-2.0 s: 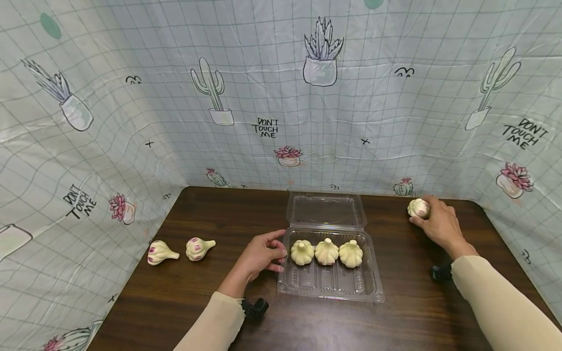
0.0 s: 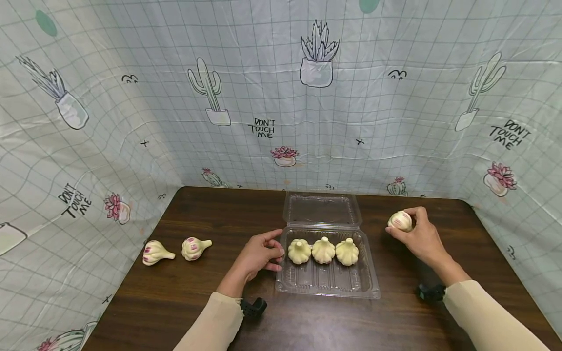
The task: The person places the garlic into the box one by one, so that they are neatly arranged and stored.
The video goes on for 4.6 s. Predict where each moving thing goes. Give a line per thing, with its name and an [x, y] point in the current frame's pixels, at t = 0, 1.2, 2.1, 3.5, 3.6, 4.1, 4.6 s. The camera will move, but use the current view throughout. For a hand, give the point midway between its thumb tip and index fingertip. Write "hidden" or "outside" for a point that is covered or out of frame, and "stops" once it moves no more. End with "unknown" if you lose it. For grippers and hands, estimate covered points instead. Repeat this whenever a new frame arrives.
garlic bulb: [400, 221] [397, 221] [394, 220] [379, 223] [377, 223] [370, 224] [359, 226]
right hand: [397, 219] [391, 218] [392, 215] [386, 217] [385, 217] [375, 219] [365, 220]

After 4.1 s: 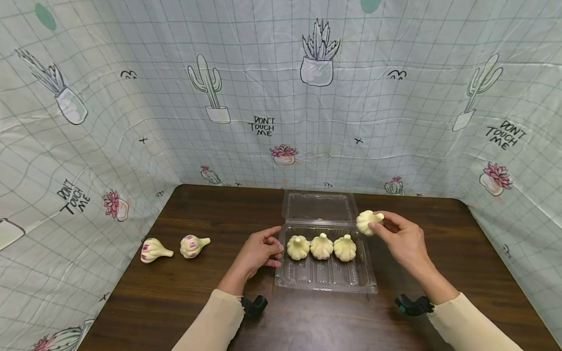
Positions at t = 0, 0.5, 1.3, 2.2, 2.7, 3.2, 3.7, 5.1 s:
garlic bulb: [368, 222] [358, 224] [326, 242] [301, 267] [296, 270] stops
right hand: [373, 217] [363, 219] [331, 236] [304, 259] [298, 263] [298, 265] [299, 259] [368, 245]

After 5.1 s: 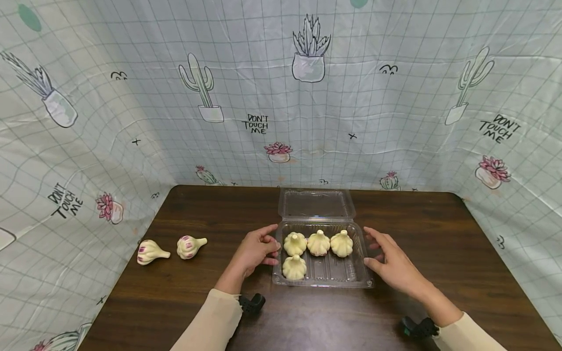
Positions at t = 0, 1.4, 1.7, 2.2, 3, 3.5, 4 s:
left hand: [282, 233] [281, 232] [273, 231] [222, 221] [197, 238] stops

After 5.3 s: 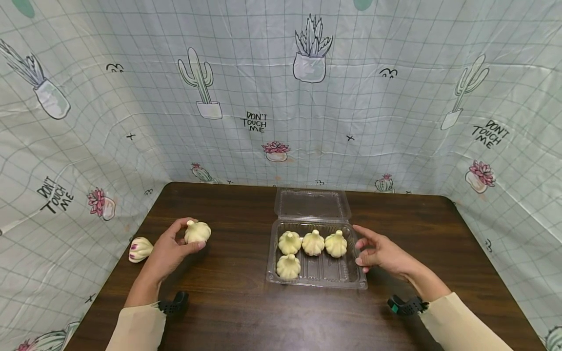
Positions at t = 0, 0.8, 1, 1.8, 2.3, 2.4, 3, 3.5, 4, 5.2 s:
garlic bulb: [198, 233] [211, 227] [223, 226] [265, 233] [284, 238] [288, 240] [310, 250] [315, 259] [316, 264] [316, 270]
left hand: [205, 231] [216, 218] [227, 217] [268, 225] [287, 229] [292, 231] [315, 242] [321, 253] [322, 257] [322, 263]

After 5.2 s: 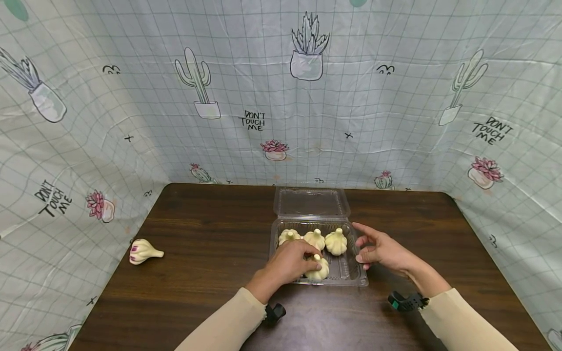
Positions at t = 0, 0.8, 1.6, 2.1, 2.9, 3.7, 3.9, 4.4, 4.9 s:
garlic bulb: [143, 252] [143, 252] [143, 252] [143, 252] [143, 252] [143, 248] [143, 248] [151, 240] [172, 231]
left hand: [323, 261] [322, 258] [282, 228] [199, 217] [150, 236] [151, 245] [150, 246] [164, 236] [179, 231]

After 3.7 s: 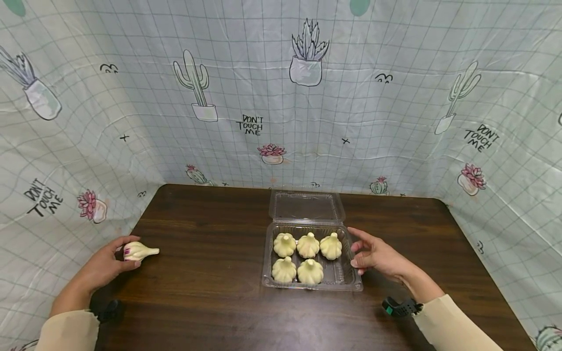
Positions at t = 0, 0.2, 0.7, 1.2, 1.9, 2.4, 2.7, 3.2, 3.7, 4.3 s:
garlic bulb: [137, 252] [136, 252] [145, 244] [167, 235] [184, 233] [207, 231] [227, 229] [268, 236] [306, 247] [334, 258]
left hand: [144, 247] [143, 249] [158, 238] [173, 233] [188, 224] [209, 220] [230, 220] [270, 227] [307, 239] [336, 245]

